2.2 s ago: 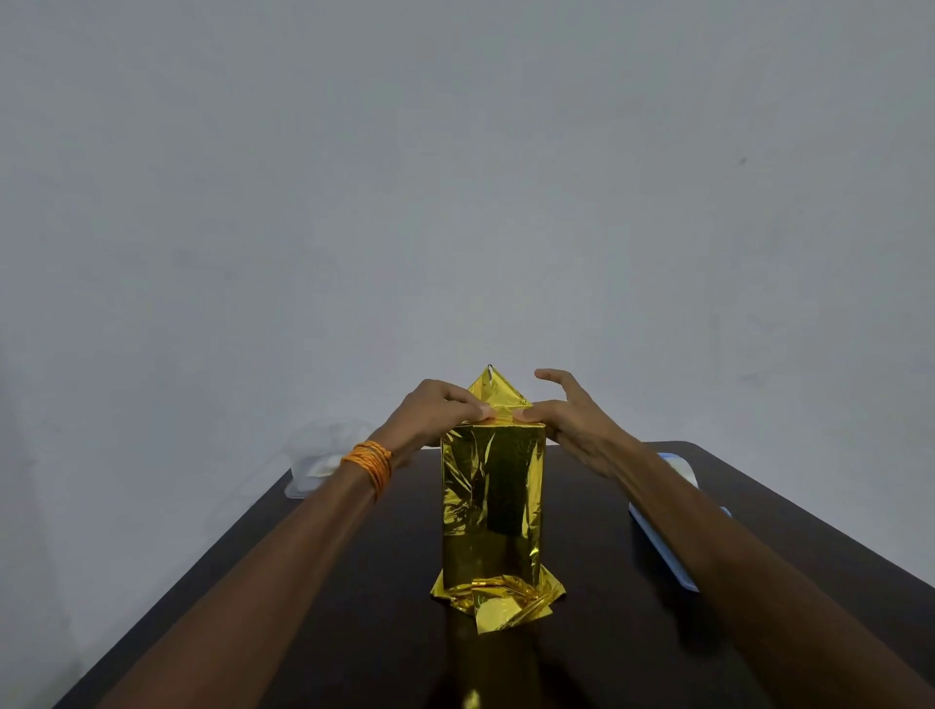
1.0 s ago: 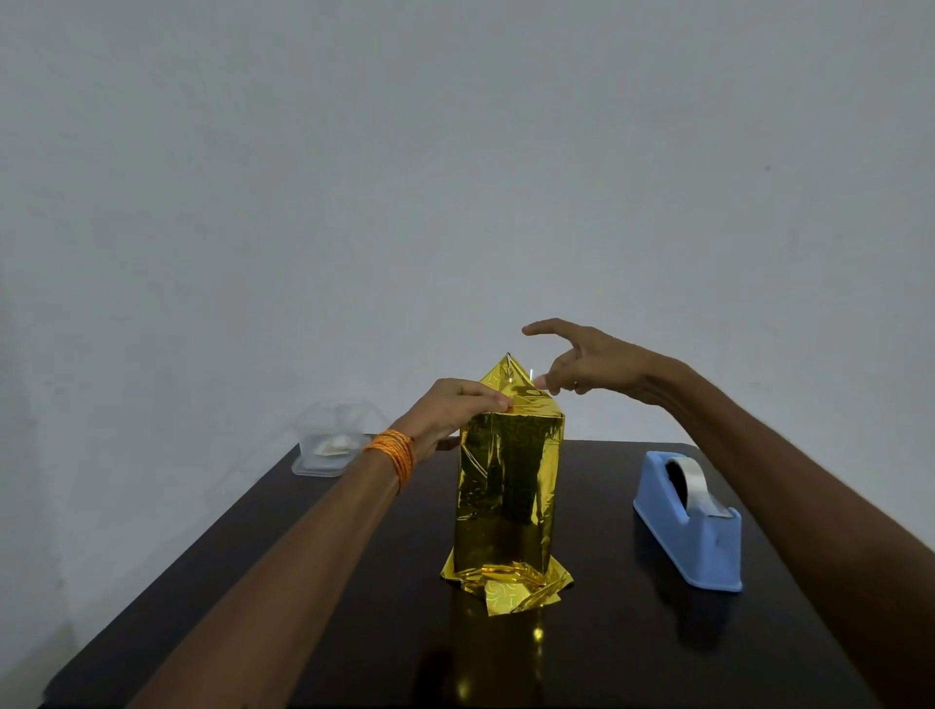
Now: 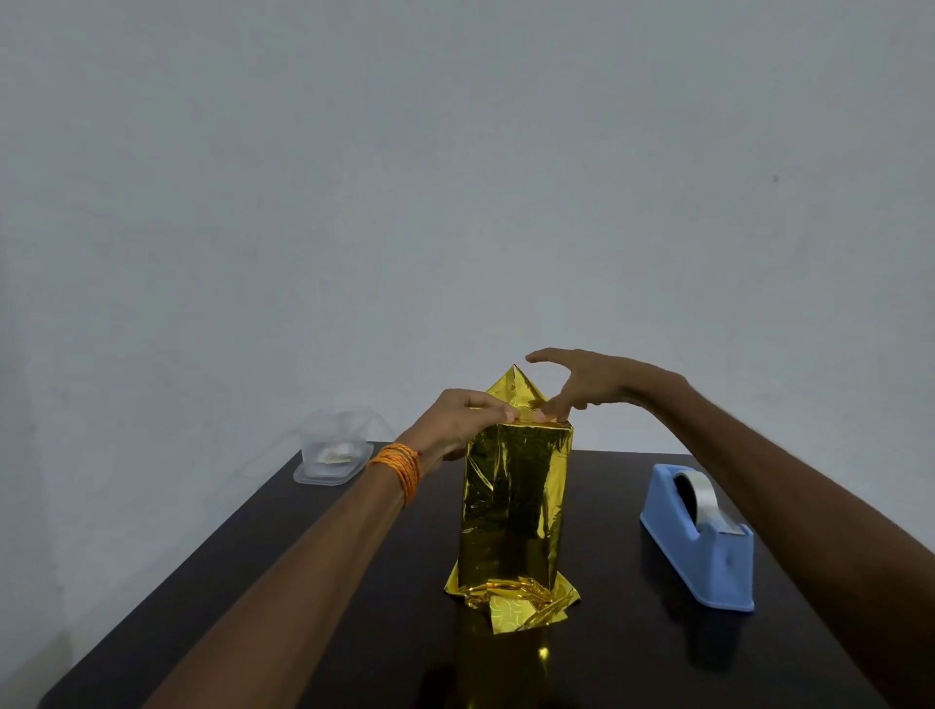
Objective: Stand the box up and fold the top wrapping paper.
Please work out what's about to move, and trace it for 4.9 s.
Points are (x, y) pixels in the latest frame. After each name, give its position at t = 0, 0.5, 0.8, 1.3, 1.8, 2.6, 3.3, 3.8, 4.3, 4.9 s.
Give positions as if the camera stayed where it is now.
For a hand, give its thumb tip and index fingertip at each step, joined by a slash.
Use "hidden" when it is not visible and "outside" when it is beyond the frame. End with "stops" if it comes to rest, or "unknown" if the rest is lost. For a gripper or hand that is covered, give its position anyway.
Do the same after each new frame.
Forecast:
piece of clear tape: hidden hidden hidden hidden hidden hidden (736, 578) (679, 469) (610, 423) (505, 387)
left hand: (513, 410)/(515, 411) (514, 412)/(516, 411) (514, 413)/(517, 412) (498, 393)/(512, 399) (679, 457)/(675, 423) (730, 560)/(698, 533) (696, 573)/(693, 536) (674, 461)/(661, 471) (612, 406)/(610, 413) (507, 380)/(490, 389)
right hand: (535, 414)/(524, 359) (548, 400)/(550, 392) (544, 415)/(540, 428) (612, 435)/(601, 442) (729, 500)/(751, 527) (723, 505)/(731, 524) (733, 575)/(767, 610) (720, 437)/(667, 476) (649, 377)/(597, 426) (522, 415)/(538, 410)

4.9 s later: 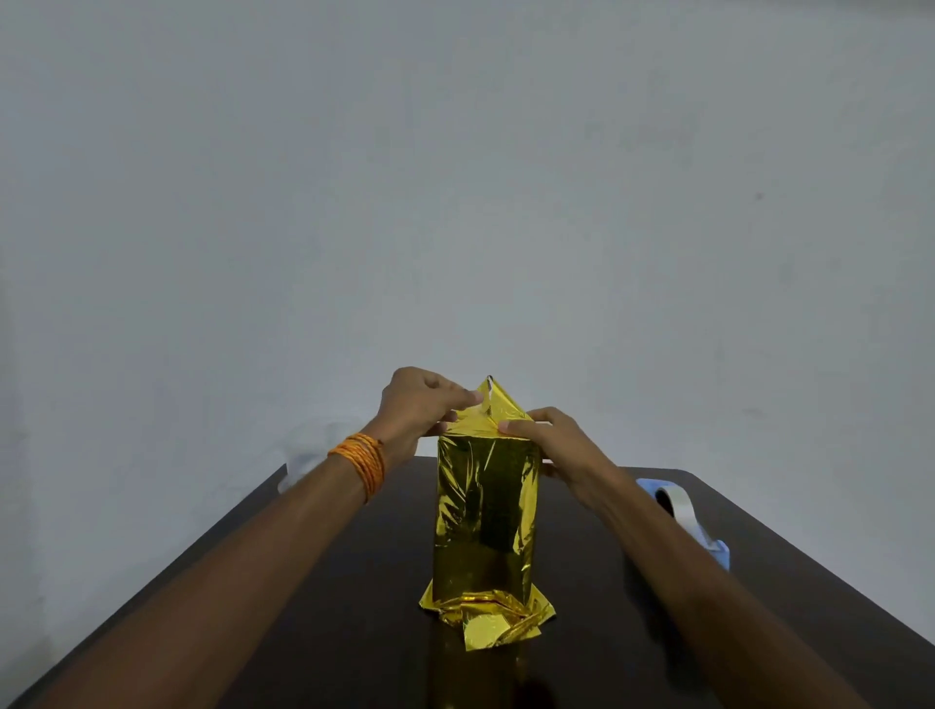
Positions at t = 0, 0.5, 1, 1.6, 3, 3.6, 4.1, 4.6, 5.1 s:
piece of clear tape: (479, 399) (473, 422) (468, 427) hidden hidden hidden hidden hidden hidden
left hand: (481, 392)/(465, 401) (478, 422)/(462, 416) (465, 429)/(447, 421) (463, 419)/(463, 424) (459, 428)/(462, 417) (466, 413)/(469, 418) (470, 398)/(471, 404) (463, 420)/(467, 400) (478, 406)/(479, 417)
right hand: (497, 427)/(516, 421) (505, 426)/(517, 424) (506, 428)/(516, 427) (505, 426)/(515, 426) (514, 449)/(513, 433) (518, 420)/(512, 433) (504, 408)/(501, 414) (508, 424)/(506, 415) (497, 406)/(494, 412)

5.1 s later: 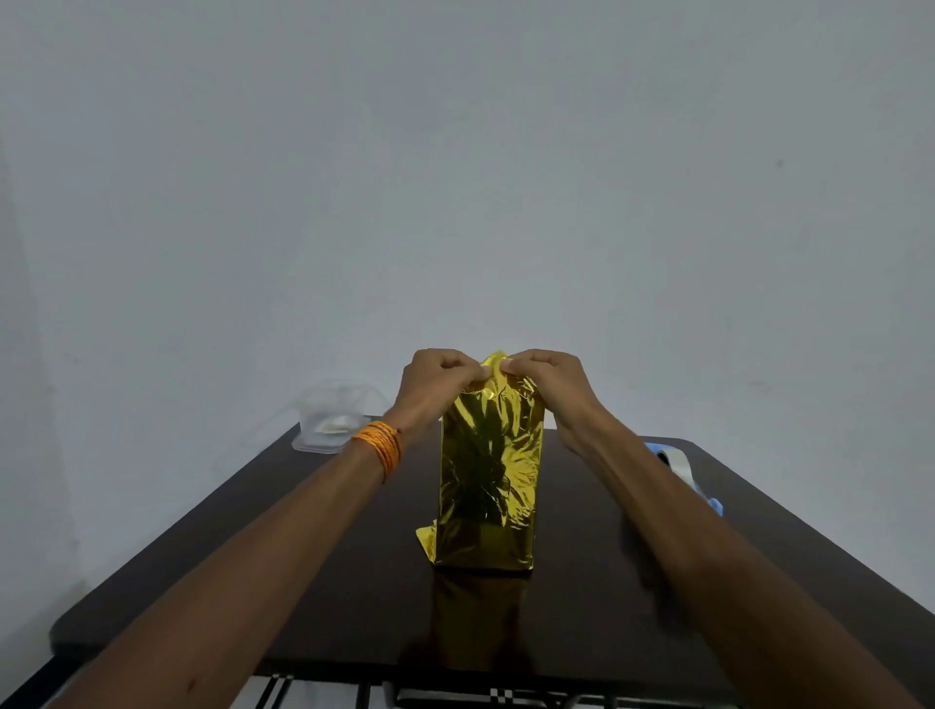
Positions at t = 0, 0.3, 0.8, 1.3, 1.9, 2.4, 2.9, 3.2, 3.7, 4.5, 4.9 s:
piece of clear tape: hidden hidden hidden hidden hidden hidden hidden hidden hidden (702, 510) (717, 478)
left hand: (486, 366)/(486, 377) (488, 360)/(486, 359) (487, 355)/(486, 354) (497, 338)/(495, 340) (500, 311)/(496, 310) (667, 397)/(668, 404) (698, 529)/(672, 518) (699, 529)/(670, 507) (701, 530)/(670, 508) (699, 536)/(671, 511) (648, 491)/(657, 459)
right hand: (504, 366)/(501, 371) (507, 363)/(504, 359) (511, 358)/(507, 355) (507, 352)/(512, 334) (527, 339)/(526, 331) (689, 403)/(682, 404) (695, 483)/(701, 502) (688, 472)/(696, 487) (702, 489)/(714, 506) (701, 515)/(725, 545) (719, 472)/(726, 482)

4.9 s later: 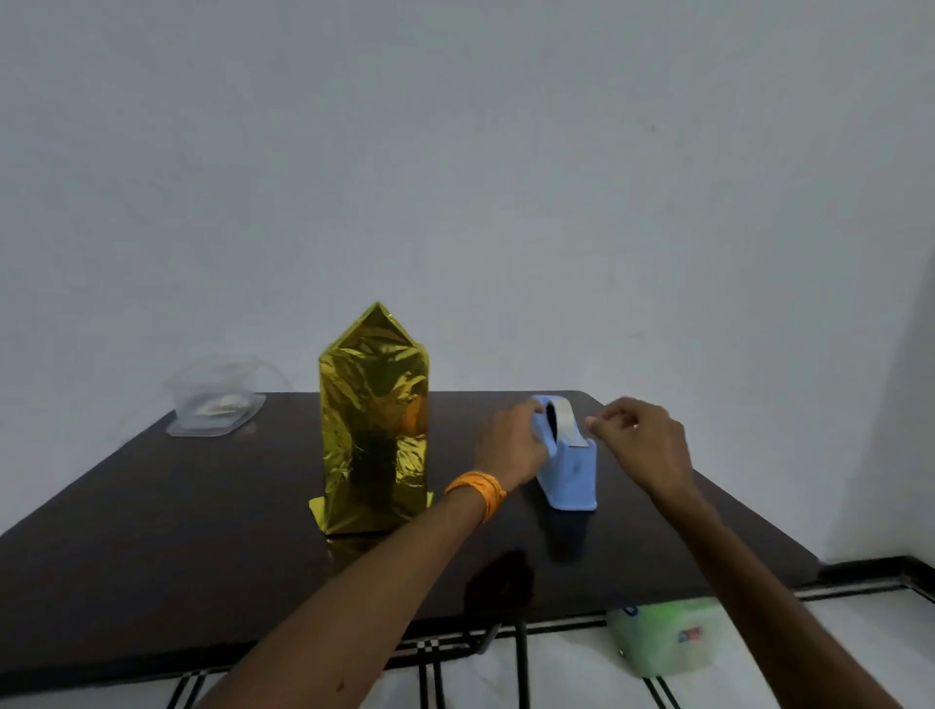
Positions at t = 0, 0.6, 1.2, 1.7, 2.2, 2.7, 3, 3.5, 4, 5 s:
box wrapped in gold foil: (375, 436) (379, 434) (386, 443) (388, 446) (388, 442) (385, 443) stops
piece of clear tape: (589, 422) (405, 277) (387, 296) (399, 302) (411, 308) (422, 314) (402, 309) (385, 328) (380, 351) hidden
left hand: (534, 441)/(543, 411) (340, 268)/(357, 297) (360, 341)/(357, 352) (346, 350)/(369, 353) (412, 387)/(385, 354) (427, 396)/(388, 360) (428, 396)/(389, 360) (427, 398)/(389, 363) (426, 399)/(390, 359) (404, 355)/(379, 325)
right hand: (590, 417)/(597, 426) (383, 319)/(402, 273) (370, 328)/(384, 289) (377, 352)/(394, 321) (377, 352)/(396, 324) (417, 304)/(430, 306) (401, 310)/(398, 298) (376, 324)/(370, 272) (377, 349)/(356, 297) (388, 352)/(396, 365)

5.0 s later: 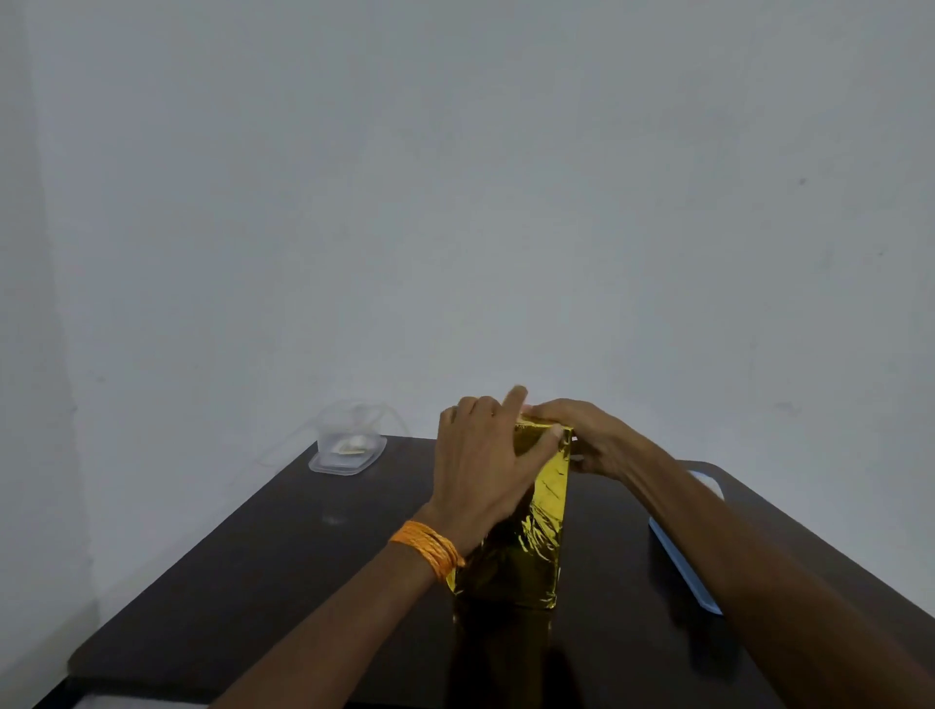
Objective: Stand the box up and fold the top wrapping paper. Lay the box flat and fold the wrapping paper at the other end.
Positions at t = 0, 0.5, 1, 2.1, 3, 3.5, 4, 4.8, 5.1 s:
box wrapped in gold foil: (514, 512) (510, 509) (514, 506) (514, 535) (529, 489) stops
left hand: (553, 420)/(523, 386) (515, 413)/(506, 393) (485, 395)/(499, 397) (486, 468)/(487, 524) (464, 428)/(486, 476) (462, 409)/(474, 362) (469, 330)/(491, 341) (622, 322)/(575, 359) (589, 388)/(564, 391)
right hand: (524, 411)/(527, 424) (526, 405)/(527, 423) (529, 404)/(528, 424) (550, 476)/(548, 525) (559, 489)/(569, 451) (564, 450)/(560, 456) stops

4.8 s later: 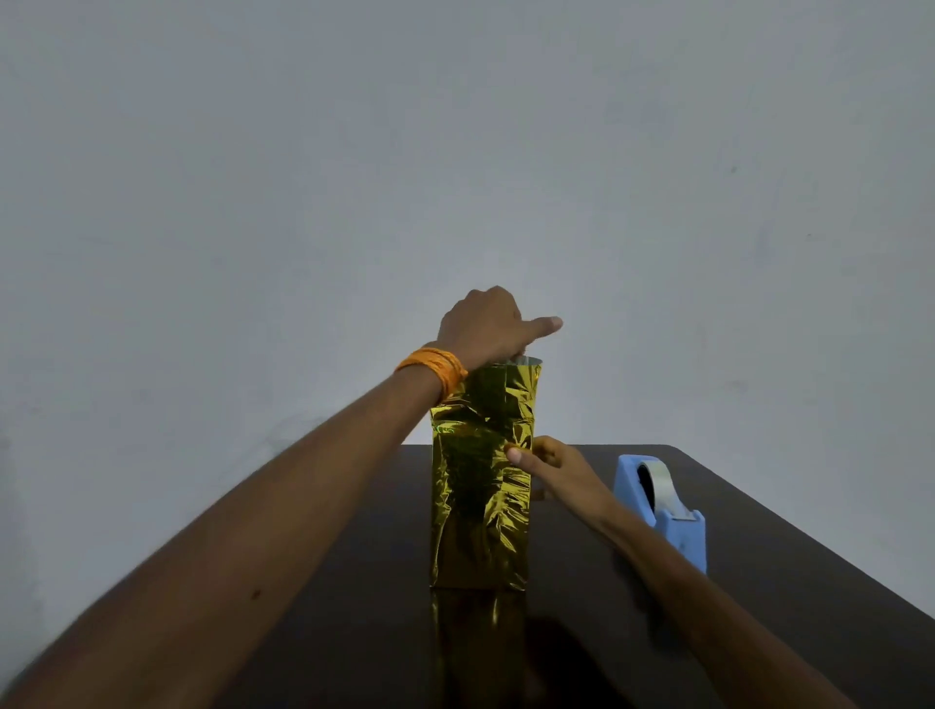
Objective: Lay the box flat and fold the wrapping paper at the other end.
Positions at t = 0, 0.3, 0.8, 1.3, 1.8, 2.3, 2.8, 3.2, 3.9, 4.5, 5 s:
left hand: (557, 316)/(516, 356) (531, 384)/(505, 389) (487, 310)/(484, 335) (435, 419)/(448, 360) (477, 349)/(485, 367) (446, 354)/(455, 357) (488, 415)/(486, 407) (484, 421)/(486, 398) (497, 371)/(486, 389) (485, 409)/(491, 381) (479, 412)/(493, 403)
right hand: (512, 453)/(515, 457) (511, 452)/(512, 458) (515, 446)/(526, 423) (526, 395)/(508, 405) (504, 396)/(493, 409) (507, 402)/(492, 407) (493, 413)/(485, 402) (498, 410)/(497, 401) (508, 414)/(511, 405) (495, 410)/(492, 407) (492, 414)/(488, 407)

